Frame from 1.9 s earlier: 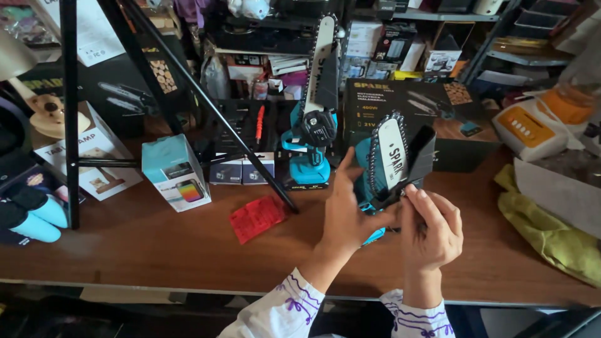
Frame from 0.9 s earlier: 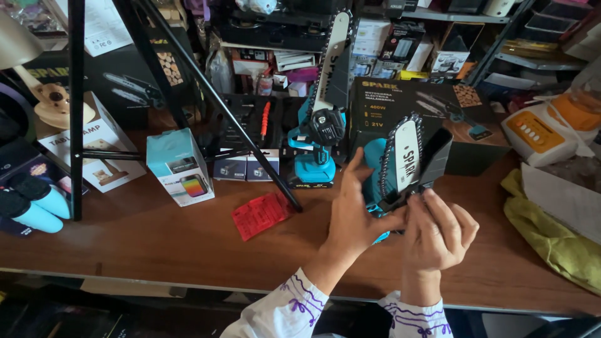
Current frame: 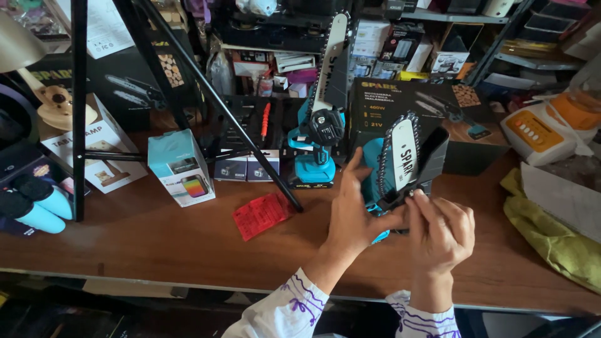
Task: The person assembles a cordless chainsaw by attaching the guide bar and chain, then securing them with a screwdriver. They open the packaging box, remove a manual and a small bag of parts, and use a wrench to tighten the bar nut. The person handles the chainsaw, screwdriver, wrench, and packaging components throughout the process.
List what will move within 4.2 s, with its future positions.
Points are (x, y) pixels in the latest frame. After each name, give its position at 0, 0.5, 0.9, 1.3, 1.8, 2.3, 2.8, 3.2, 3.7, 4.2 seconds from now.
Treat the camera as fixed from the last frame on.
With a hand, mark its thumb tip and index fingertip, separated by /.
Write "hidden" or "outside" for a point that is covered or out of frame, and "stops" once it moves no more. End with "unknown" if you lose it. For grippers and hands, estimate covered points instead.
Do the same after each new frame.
right hand: (411, 194)/(418, 195) (413, 193)/(417, 194) (415, 194)/(418, 194) (414, 195)/(421, 194) (423, 196)/(426, 195) (418, 195)/(420, 195) (412, 194)/(421, 192) (414, 197)/(418, 198) (418, 196)/(423, 195) (419, 198)/(433, 197)

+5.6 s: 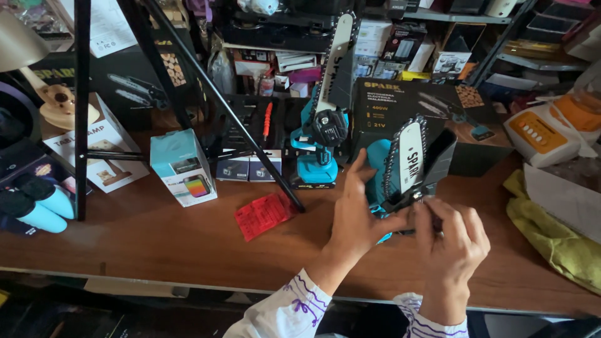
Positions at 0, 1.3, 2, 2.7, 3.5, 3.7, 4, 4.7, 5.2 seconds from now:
left hand: (413, 213)/(373, 171) (415, 215)/(378, 172) (417, 217)/(379, 171) (418, 215)/(378, 172) (421, 216)/(381, 174) (421, 217)/(382, 175) (426, 218)/(371, 154) (424, 218)/(370, 155) (412, 218)/(379, 174)

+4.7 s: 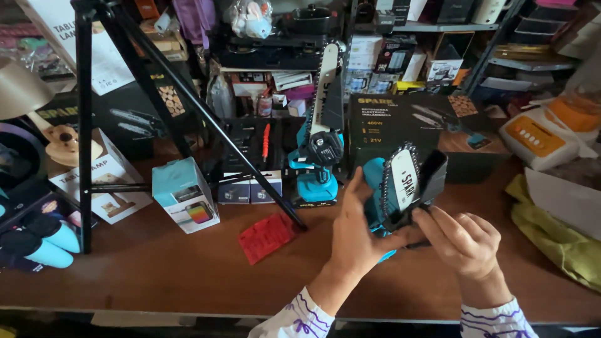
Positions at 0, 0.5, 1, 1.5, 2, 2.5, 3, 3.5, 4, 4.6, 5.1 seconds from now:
teal cordless mini chainsaw: (394, 207) (394, 205) (400, 209) (408, 183) (427, 147) (424, 140) (420, 149) stops
small silver nut: (415, 211) (414, 211) (415, 206) (422, 186) (445, 147) (444, 139) (439, 155) stops
left hand: (415, 233)/(358, 172) (405, 233)/(369, 190) (376, 243)/(360, 247) (384, 207)/(376, 207) (407, 172)/(397, 171) (404, 161)/(394, 162) (384, 179)/(377, 165) (289, 153)/(289, 136) (395, 144)/(395, 121) (418, 109)/(409, 98) (418, 106)/(409, 104)
right hand: (416, 217)/(417, 214) (410, 219)/(418, 211) (383, 256)/(402, 227) (383, 240)/(415, 209) (398, 206)/(426, 179) (397, 197)/(427, 172) (431, 196)/(450, 176) (469, 151)/(497, 117) (466, 141)/(481, 116) (454, 133)/(464, 117) (452, 129)/(460, 125)

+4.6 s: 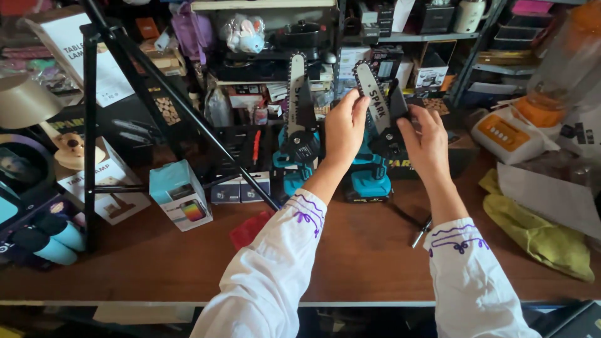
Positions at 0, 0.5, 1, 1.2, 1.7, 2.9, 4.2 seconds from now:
teal cordless mini chainsaw: (380, 139) (382, 139) (382, 139) (381, 139) (381, 139) (379, 144) (375, 150)
left hand: (368, 99)/(363, 92) (369, 97)/(364, 96) (367, 97)/(363, 99) (365, 99)/(360, 100) (367, 98)/(361, 97) (383, 156)/(364, 128) (380, 164)/(357, 138)
right hand: (401, 119)/(409, 105) (401, 116)/(409, 113) (406, 117)/(409, 114) (408, 116)/(410, 113) (405, 118)/(410, 112) (388, 139)/(394, 139) (387, 149)/(394, 158)

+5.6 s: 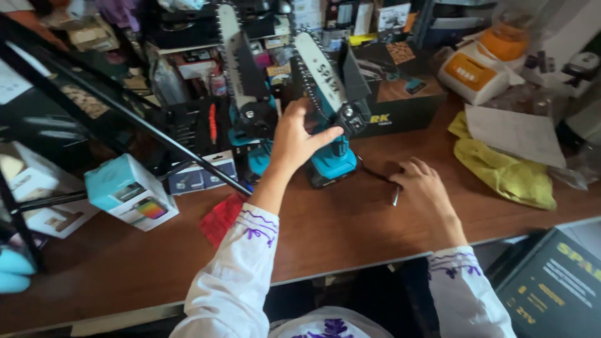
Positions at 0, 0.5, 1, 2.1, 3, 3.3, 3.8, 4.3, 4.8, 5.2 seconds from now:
black-handled screwdriver: (399, 183) (395, 150) (382, 146) (372, 137) (380, 144) (383, 136) (372, 116) (365, 120) (354, 197) (368, 222)
silver socket wrench shaft: (395, 197) (376, 134) (361, 126) (358, 124) (360, 125) (372, 116) (368, 94) (357, 100) (382, 187) (378, 224)
left hand: (342, 131)/(317, 108) (340, 132)/(316, 108) (340, 133)/(314, 107) (340, 135)/(316, 110) (341, 135)/(317, 109) (341, 135)/(316, 109) (344, 135)/(312, 109) (342, 138)/(311, 106) (350, 208)/(342, 195) (361, 225)/(353, 215)
right hand: (405, 187)/(393, 179) (389, 155)/(393, 141) (373, 145)/(374, 134) (372, 140)/(370, 139) (367, 136)/(372, 128) (384, 136)/(384, 121) (355, 110)/(359, 121) (349, 114)/(357, 111) (372, 193)/(359, 187) (375, 205)/(385, 245)

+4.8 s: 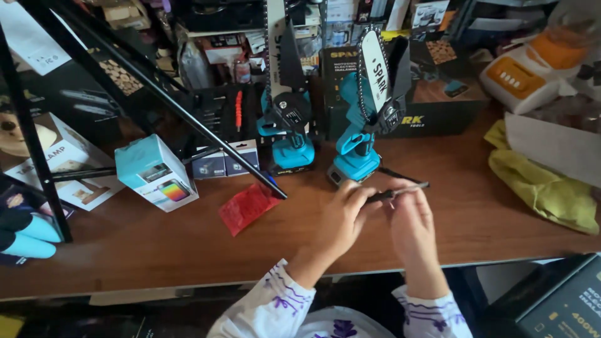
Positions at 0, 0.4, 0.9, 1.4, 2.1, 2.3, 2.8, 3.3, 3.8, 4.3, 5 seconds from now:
black-handled screwdriver: (383, 195) (397, 222) (372, 218) (380, 232) (333, 210) (345, 207) (345, 157) (345, 114) (344, 123) (349, 125) (351, 198)
silver socket wrench shaft: (413, 188) (407, 225) (391, 226) (384, 222) (376, 218) (382, 220) (400, 118) (394, 118) (395, 116) (401, 111) (364, 202)
left hand: (381, 205)/(373, 192) (391, 223)/(384, 213) (370, 225)/(373, 214) (368, 223)/(368, 227) (365, 223)/(335, 223) (377, 213)/(347, 220) (378, 132)/(345, 106) (379, 127)/(349, 119) (363, 132)/(345, 119) (365, 133)/(349, 127) (349, 202)/(347, 194)
right hand: (403, 193)/(390, 185) (404, 205)/(411, 245) (394, 232)/(395, 231) (386, 238)/(380, 238) (387, 229)/(385, 231) (386, 228)/(379, 225) (409, 133)/(405, 127) (404, 129)/(398, 124) (402, 127)/(399, 122) (415, 118)/(409, 112) (374, 205)/(372, 201)

